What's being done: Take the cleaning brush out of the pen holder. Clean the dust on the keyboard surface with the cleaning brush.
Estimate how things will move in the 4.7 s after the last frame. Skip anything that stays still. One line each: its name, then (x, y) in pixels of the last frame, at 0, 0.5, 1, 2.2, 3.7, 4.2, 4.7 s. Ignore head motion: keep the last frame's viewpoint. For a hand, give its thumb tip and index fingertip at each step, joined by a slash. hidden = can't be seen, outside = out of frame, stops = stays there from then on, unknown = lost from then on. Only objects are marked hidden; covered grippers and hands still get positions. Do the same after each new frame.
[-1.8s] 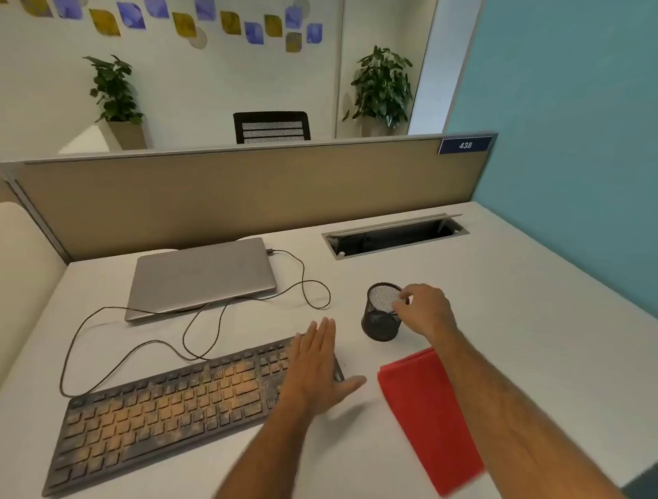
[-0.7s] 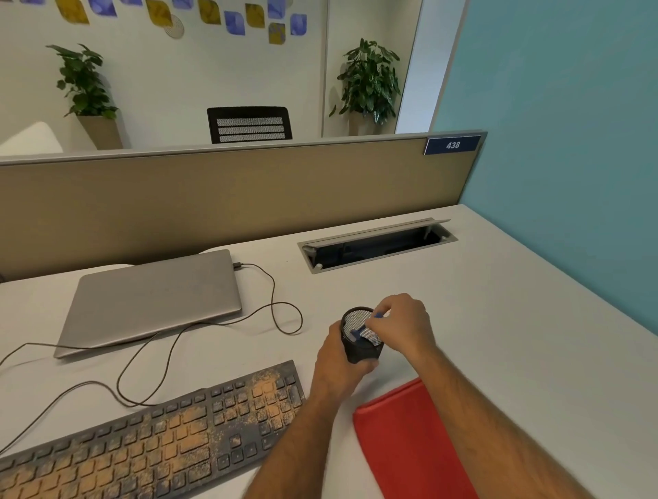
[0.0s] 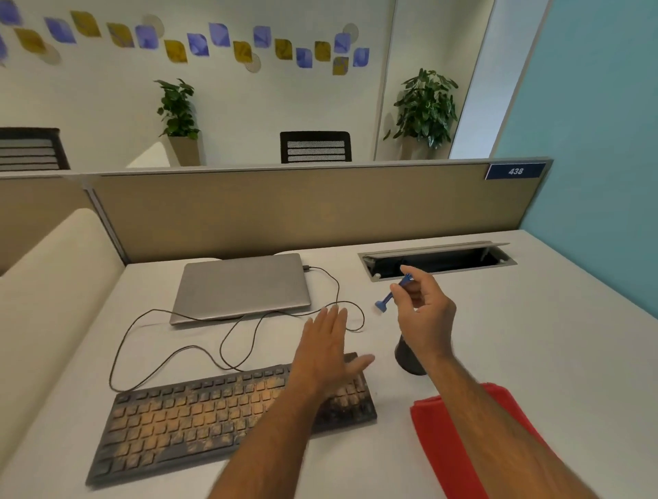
small blue cleaning brush: (393, 293) (273, 339) (205, 371) (179, 377) (128, 380) (145, 381) (99, 392)
left hand: (374, 351)/(346, 304) (207, 407)/(177, 349) (86, 465)/(65, 418) (67, 443)/(76, 402) stops
right hand: (394, 287)/(403, 269) (276, 333)/(276, 318) (212, 365)/(210, 354) (182, 372)/(176, 365) (140, 365)/(132, 366) (149, 365)/(145, 366) (103, 386)/(97, 383)

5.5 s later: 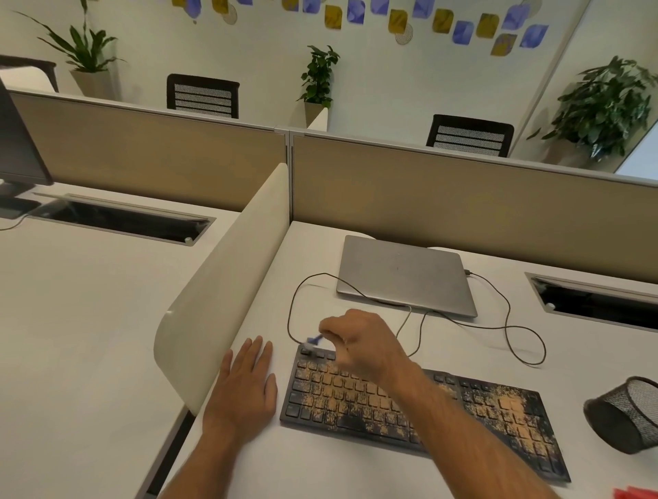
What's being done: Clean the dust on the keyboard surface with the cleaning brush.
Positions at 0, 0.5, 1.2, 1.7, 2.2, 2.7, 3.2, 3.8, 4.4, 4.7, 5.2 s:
small blue cleaning brush: (319, 337) (306, 349) (302, 348) (306, 373) (325, 334) (349, 351) (345, 344) (351, 355) (361, 367) (365, 358) (391, 363)
right hand: (328, 340)/(323, 342) (314, 349)/(309, 351) (318, 358)/(303, 355) (321, 361)/(309, 362) (339, 332)/(331, 327) (354, 340)/(352, 343) (356, 345)/(350, 346) (362, 346)/(354, 346) (373, 356)/(365, 358) (379, 355)/(371, 356) (403, 354)/(396, 354)

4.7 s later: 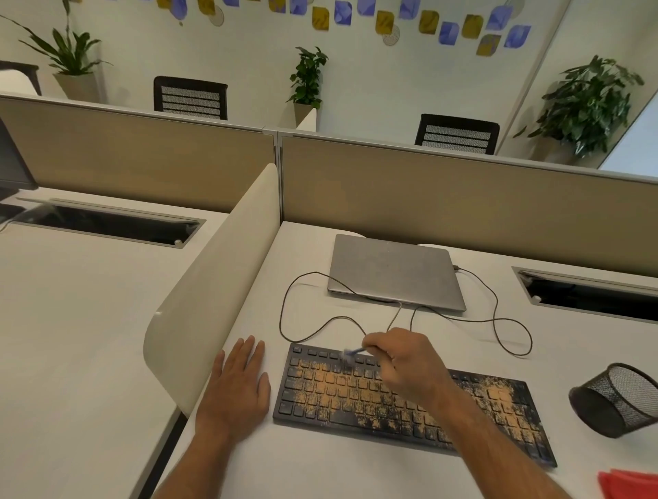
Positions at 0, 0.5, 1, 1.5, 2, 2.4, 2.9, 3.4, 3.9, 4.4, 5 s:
small blue cleaning brush: (356, 353) (381, 357) (351, 358) (355, 348) (348, 353) (337, 362) (332, 357) (330, 354) (331, 359) (330, 362) (323, 361)
right hand: (369, 349)/(362, 350) (393, 348)/(386, 348) (364, 357)/(355, 354) (367, 354)/(358, 351) (364, 351)/(356, 347) (350, 359)/(342, 355) (344, 357)/(336, 353) (344, 354)/(335, 349) (342, 353)/(336, 349) (340, 358)/(334, 354) (336, 357)/(329, 352)

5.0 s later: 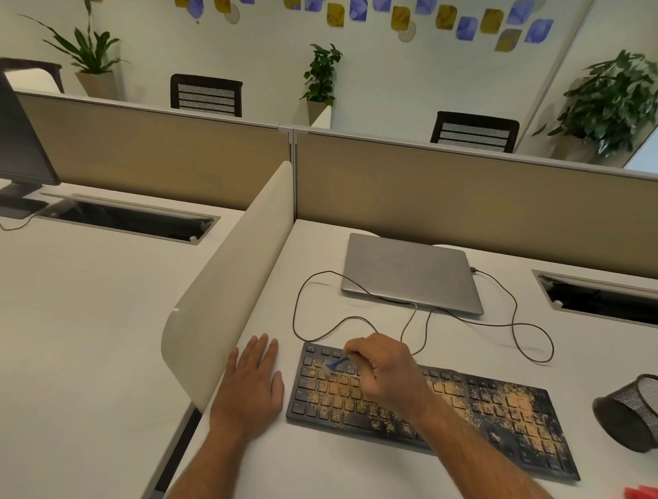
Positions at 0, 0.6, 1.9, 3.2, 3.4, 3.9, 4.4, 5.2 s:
small blue cleaning brush: (337, 362) (333, 356) (335, 351) (315, 361) (321, 362) (322, 360) (332, 363) (350, 362)
right hand: (351, 359)/(343, 353) (348, 357)/(340, 351) (356, 346)/(348, 344) (339, 365)/(322, 358) (351, 371)/(328, 364) (352, 367)/(333, 360) (359, 366)/(340, 361) (369, 363)/(355, 355)

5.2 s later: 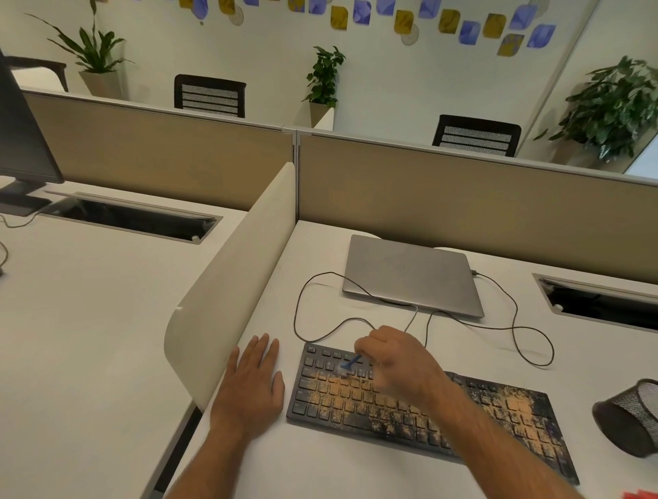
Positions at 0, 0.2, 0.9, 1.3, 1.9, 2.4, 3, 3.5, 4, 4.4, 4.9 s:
small blue cleaning brush: (351, 363) (340, 351) (365, 356) (366, 362) (353, 361) (348, 357) (339, 366) (370, 371) (376, 380) (384, 380) (388, 386)
right hand: (370, 364)/(356, 356) (366, 362)/(350, 352) (387, 361)/(375, 357) (390, 372)/(375, 363) (384, 380)/(363, 369) (381, 371)/(358, 358) (368, 382)/(346, 374) (402, 397)/(378, 383) (407, 404)/(385, 388) (417, 415)/(394, 397) (423, 411)/(399, 393)

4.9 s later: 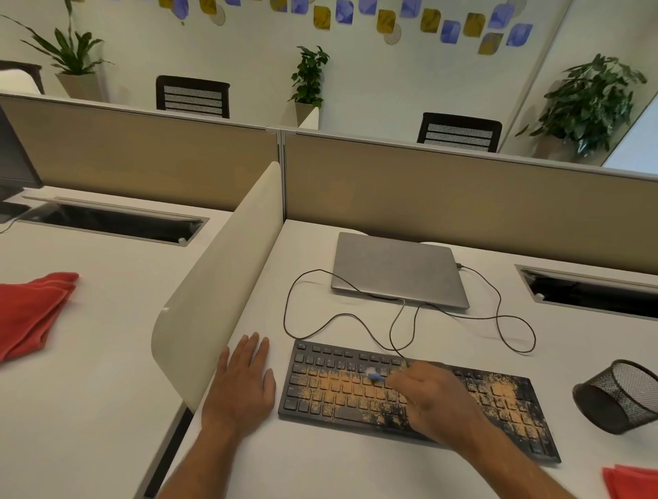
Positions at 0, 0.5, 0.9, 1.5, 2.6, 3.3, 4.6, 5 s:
small blue cleaning brush: (376, 378) (377, 368) (347, 370) (348, 363) (385, 362) (393, 375) (408, 365) (416, 359)
right hand: (411, 400)/(387, 384) (403, 391)/(386, 374) (379, 389)/(360, 379) (377, 375)/(360, 367) (418, 388)/(396, 369) (429, 408)/(402, 386) (441, 404)/(416, 380) (443, 379)/(422, 363)

